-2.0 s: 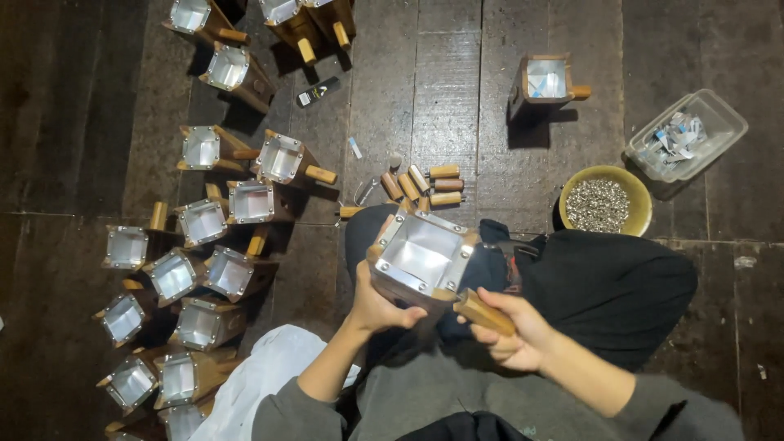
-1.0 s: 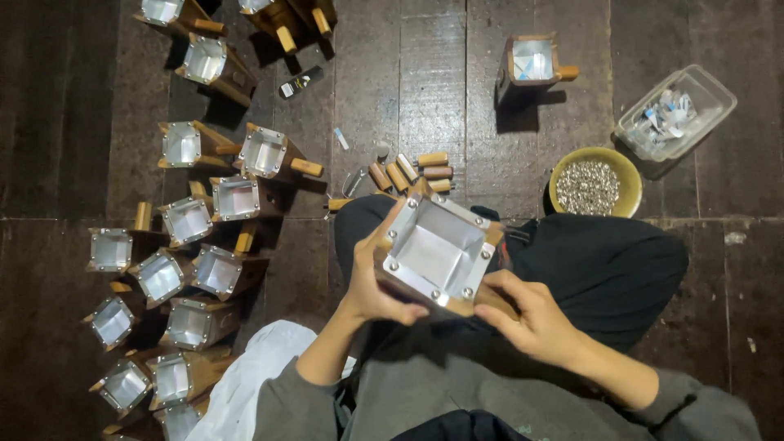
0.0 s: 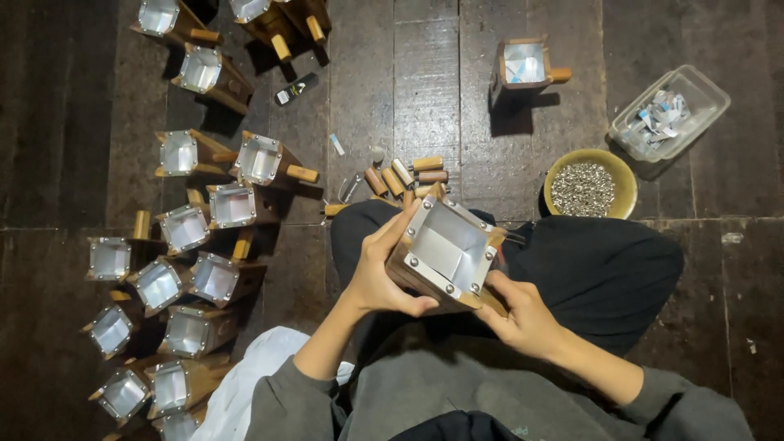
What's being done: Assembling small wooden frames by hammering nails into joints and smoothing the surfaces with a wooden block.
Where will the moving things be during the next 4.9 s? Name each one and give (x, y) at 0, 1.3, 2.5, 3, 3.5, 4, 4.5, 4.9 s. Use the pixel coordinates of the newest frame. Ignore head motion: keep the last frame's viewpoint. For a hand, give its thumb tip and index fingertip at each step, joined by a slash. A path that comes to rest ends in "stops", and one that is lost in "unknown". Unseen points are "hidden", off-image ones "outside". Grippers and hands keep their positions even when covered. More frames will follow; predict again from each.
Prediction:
wooden burner with riveted metal tray: (446, 254) (444, 251) (454, 274) (472, 274) (465, 262) (477, 283) (459, 271) (466, 281)
wooden screw-in handle: (492, 301) (490, 305) (525, 265) (534, 271) (552, 245) (557, 248) (552, 254) (551, 251)
left hand: (442, 308)/(424, 200) (432, 316)/(415, 204) (445, 289)/(443, 270) (460, 303)/(453, 287) (487, 301)/(454, 231) (481, 297)/(440, 222) (478, 323)/(430, 220) (458, 280)/(426, 225)
right hand: (474, 307)/(477, 297) (484, 296)/(480, 301) (599, 258)/(584, 287) (611, 241)/(605, 283) (621, 203)/(618, 243) (618, 201)/(613, 238) (624, 209)/(608, 252) (613, 206)/(617, 246)

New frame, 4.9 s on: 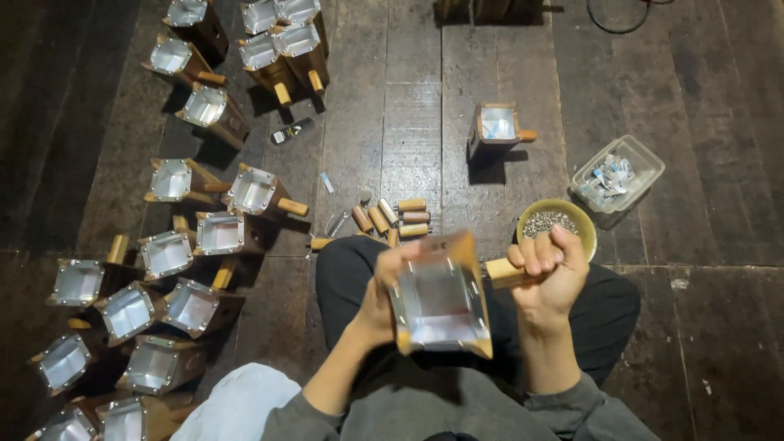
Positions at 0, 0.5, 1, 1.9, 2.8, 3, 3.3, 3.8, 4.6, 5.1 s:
wooden burner with riveted metal tray: (441, 298) (442, 294) (438, 301) (438, 297) (445, 312) (457, 299) (439, 311) (440, 313) (453, 297) (446, 303)
wooden screw-in handle: (512, 271) (509, 275) (502, 278) (500, 284) (501, 291) (510, 275) (500, 292) (497, 292) (514, 273) (507, 279)
left hand: (434, 297)/(405, 248) (443, 327)/(405, 249) (434, 329)/(415, 250) (442, 340)/(407, 237) (432, 336)/(414, 247) (435, 327)/(427, 303) (410, 321)/(416, 246) (411, 327)/(416, 250) (437, 321)/(417, 264) (430, 326)/(409, 267)
right hand: (558, 231)/(564, 264) (560, 233)/(554, 266) (559, 237)/(556, 267) (558, 244)/(552, 274) (560, 248)/(559, 281) (563, 239)/(565, 271) (558, 258)/(558, 285) (549, 259)/(553, 287) (565, 240)/(563, 267) (557, 250)/(553, 270)

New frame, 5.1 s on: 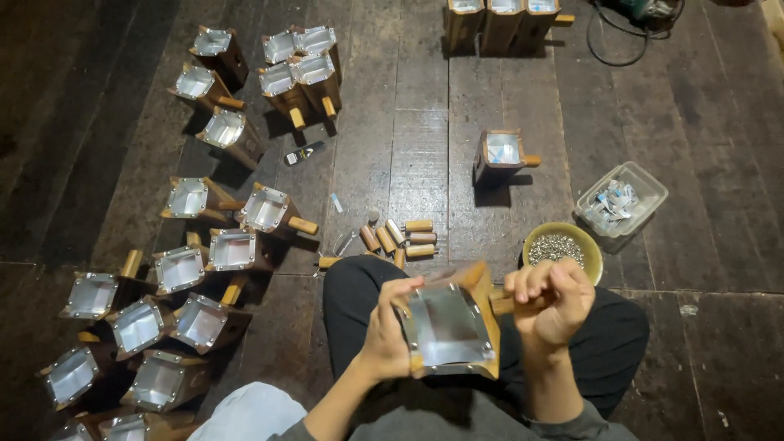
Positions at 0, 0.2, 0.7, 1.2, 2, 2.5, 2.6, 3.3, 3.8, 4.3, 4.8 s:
wooden burner with riveted metal tray: (448, 323) (453, 344) (450, 332) (429, 329) (462, 342) (461, 342) (451, 324) (421, 333) (423, 319) (464, 333) (460, 328)
wooden screw-in handle: (508, 300) (502, 324) (499, 310) (480, 318) (503, 311) (508, 307) (505, 305) (475, 332) (480, 323) (513, 301) (507, 298)
left hand: (432, 346)/(412, 288) (418, 352)/(428, 291) (419, 337)/(427, 274) (393, 321)/(409, 267) (461, 366)/(427, 305) (453, 374)/(407, 286) (441, 380)/(403, 271) (384, 295)/(396, 269) (394, 313)/(398, 264) (456, 385)/(429, 296) (446, 368)/(425, 294)
right hand: (557, 272)/(553, 292) (548, 286)/(551, 312) (542, 272)/(547, 295) (523, 284)/(527, 311) (549, 271)/(548, 297) (545, 266)/(555, 298) (553, 284)/(557, 306) (542, 330)/(538, 343) (546, 307)/(540, 319) (552, 265)/(551, 285) (541, 255)/(546, 283)

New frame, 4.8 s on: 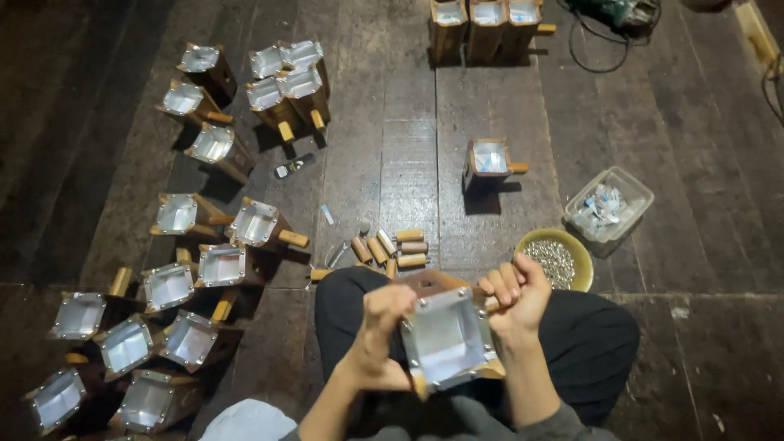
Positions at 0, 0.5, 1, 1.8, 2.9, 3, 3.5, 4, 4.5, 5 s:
wooden burner with riveted metal tray: (446, 334) (428, 350) (437, 325) (430, 300) (451, 320) (450, 309) (398, 318) (240, 312) (245, 301) (251, 300)
wooden screw-in handle: (492, 303) (488, 352) (495, 301) (493, 299) (488, 319) (494, 314) (461, 311) (264, 283) (262, 267) (274, 266)
left hand: (435, 375)/(409, 302) (394, 332)/(419, 314) (408, 378)/(419, 355) (396, 286)/(431, 283) (428, 316)/(442, 307) (443, 332)/(439, 317) (393, 319)/(392, 296) (275, 325)/(229, 325) (277, 311)/(233, 313) (292, 313)/(249, 329)
right hand: (523, 259)/(529, 286) (514, 355)/(505, 358) (544, 259)/(546, 292) (534, 265)/(523, 281) (520, 300)/(529, 335) (544, 296)/(543, 330) (500, 314)/(484, 284) (498, 298)/(492, 288) (445, 302)/(442, 293) (480, 196)/(483, 173)

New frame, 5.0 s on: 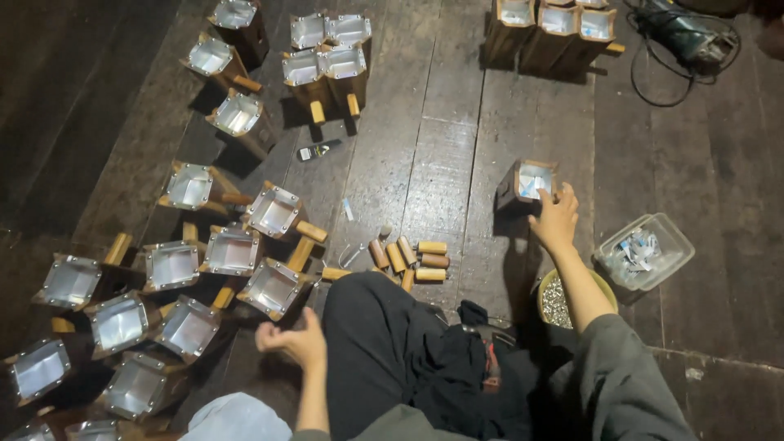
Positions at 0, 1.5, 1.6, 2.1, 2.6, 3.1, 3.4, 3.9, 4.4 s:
wooden burner with film-covered tray: (528, 186) (486, 283) (485, 281) (489, 284) (487, 278) (482, 281) (484, 281) (490, 286) (494, 284)
left hand: (311, 309)/(265, 321) (379, 313)/(363, 303) (379, 315)/(363, 304) (380, 317)/(364, 306) (376, 313)/(360, 302) (386, 314)/(377, 302) (447, 327)/(450, 313) (432, 319)/(433, 318) (439, 315)/(437, 316)
right hand: (531, 220)/(540, 195) (493, 297)/(503, 280) (491, 295)/(499, 277) (503, 291)/(501, 283) (510, 305)/(505, 297) (506, 309)/(503, 302) stops

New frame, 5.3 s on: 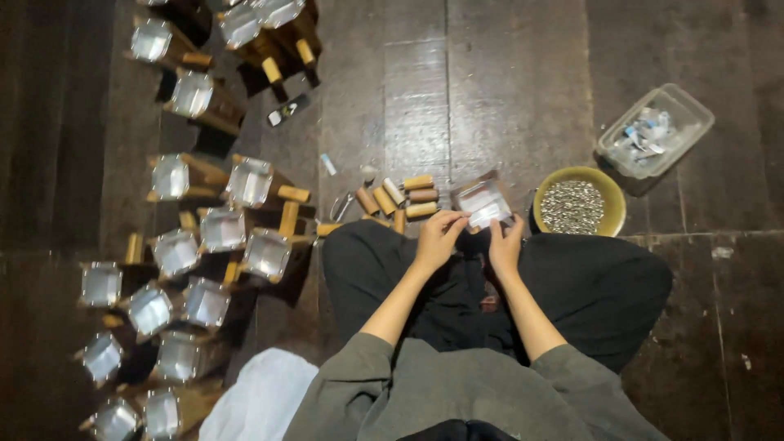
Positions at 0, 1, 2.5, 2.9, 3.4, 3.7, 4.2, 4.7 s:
wooden burner with film-covered tray: (481, 205) (465, 199) stops
left hand: (466, 221)/(467, 216) (481, 205)/(476, 197) (484, 209)/(478, 199) (484, 209)/(478, 200) (484, 207)/(477, 197) (483, 207)/(477, 197) (484, 193)/(483, 188) (487, 192)/(482, 188)
right hand: (491, 219)/(513, 212) (480, 209)/(485, 207) (482, 212)/(488, 205) (483, 210)/(487, 206) (485, 208)/(488, 203) (481, 212)/(488, 204) (482, 210)/(491, 206) (483, 221)/(491, 219)

